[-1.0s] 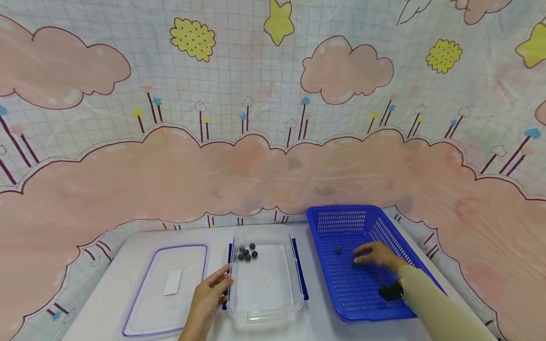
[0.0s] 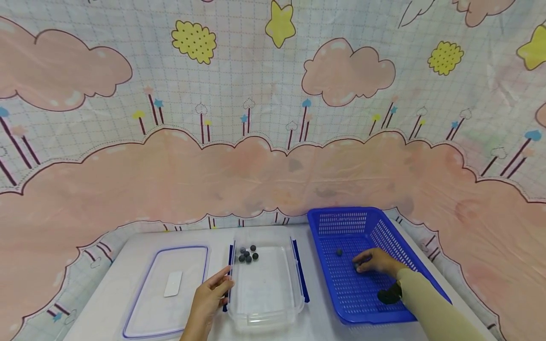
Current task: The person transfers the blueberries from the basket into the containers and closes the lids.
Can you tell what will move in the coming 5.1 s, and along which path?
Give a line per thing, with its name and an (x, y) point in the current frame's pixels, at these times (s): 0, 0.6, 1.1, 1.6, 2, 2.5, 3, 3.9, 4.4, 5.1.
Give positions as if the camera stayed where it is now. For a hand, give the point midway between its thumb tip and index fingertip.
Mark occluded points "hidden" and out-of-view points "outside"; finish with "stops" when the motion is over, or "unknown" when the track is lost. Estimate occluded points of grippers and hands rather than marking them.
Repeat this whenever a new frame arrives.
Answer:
dark blueberry: (357, 266) (355, 261) (350, 255) (345, 249) (339, 246) (330, 242) (324, 239) (309, 238) (300, 237) (286, 237)
right hand: (350, 266) (348, 260) (343, 253) (339, 247) (332, 246) (323, 242) (317, 239) (302, 238) (293, 238) (281, 237)

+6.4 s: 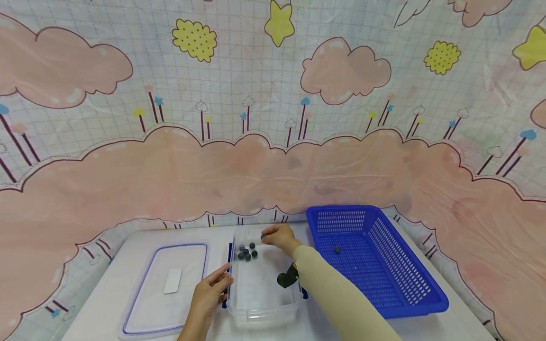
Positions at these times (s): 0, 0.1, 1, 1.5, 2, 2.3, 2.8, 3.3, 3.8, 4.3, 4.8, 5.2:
dark blueberry: (264, 237) (261, 240) (261, 249) (260, 254) stops
dark blueberry: (337, 249) (337, 249) (337, 249) (337, 249) (337, 249) (337, 249) (337, 249) (337, 248) (337, 247) (337, 241) (333, 231) (332, 229)
right hand: (256, 238) (254, 240) (254, 249) (256, 250) (294, 206) (335, 214) (332, 241) (330, 250) (330, 249) (329, 240) (327, 230) (325, 228)

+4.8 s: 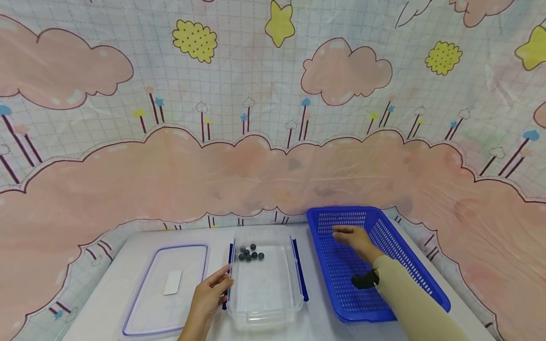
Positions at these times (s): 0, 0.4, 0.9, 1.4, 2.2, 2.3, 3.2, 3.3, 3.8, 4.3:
dark blueberry: (334, 232) (333, 230) (323, 229) (313, 226) (300, 223) (298, 222) (274, 227) (270, 228) (261, 235) (261, 244)
right hand: (328, 231) (326, 230) (317, 228) (306, 225) (292, 223) (290, 223) (266, 228) (263, 229) (255, 235) (255, 244)

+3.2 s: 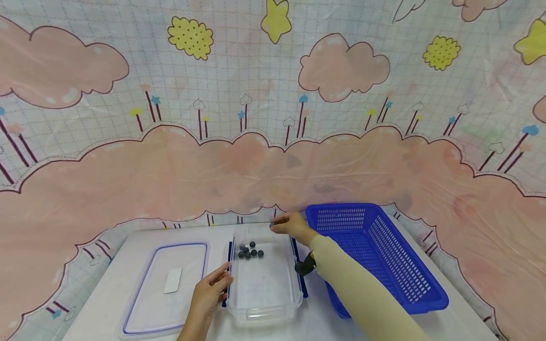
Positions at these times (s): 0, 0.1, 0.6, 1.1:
dark blueberry: (272, 224) (269, 226) (260, 233) (260, 242)
right hand: (265, 226) (262, 227) (254, 233) (253, 243)

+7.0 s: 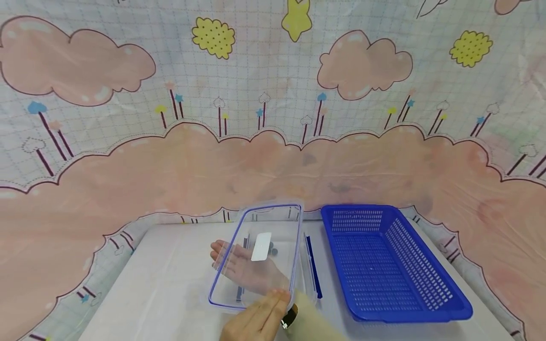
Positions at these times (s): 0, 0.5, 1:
clear plastic lid with blue rim: (259, 255) (226, 235) (227, 263)
left hand: (286, 316) (196, 275) (186, 298)
right hand: (221, 244) (234, 241) (251, 249)

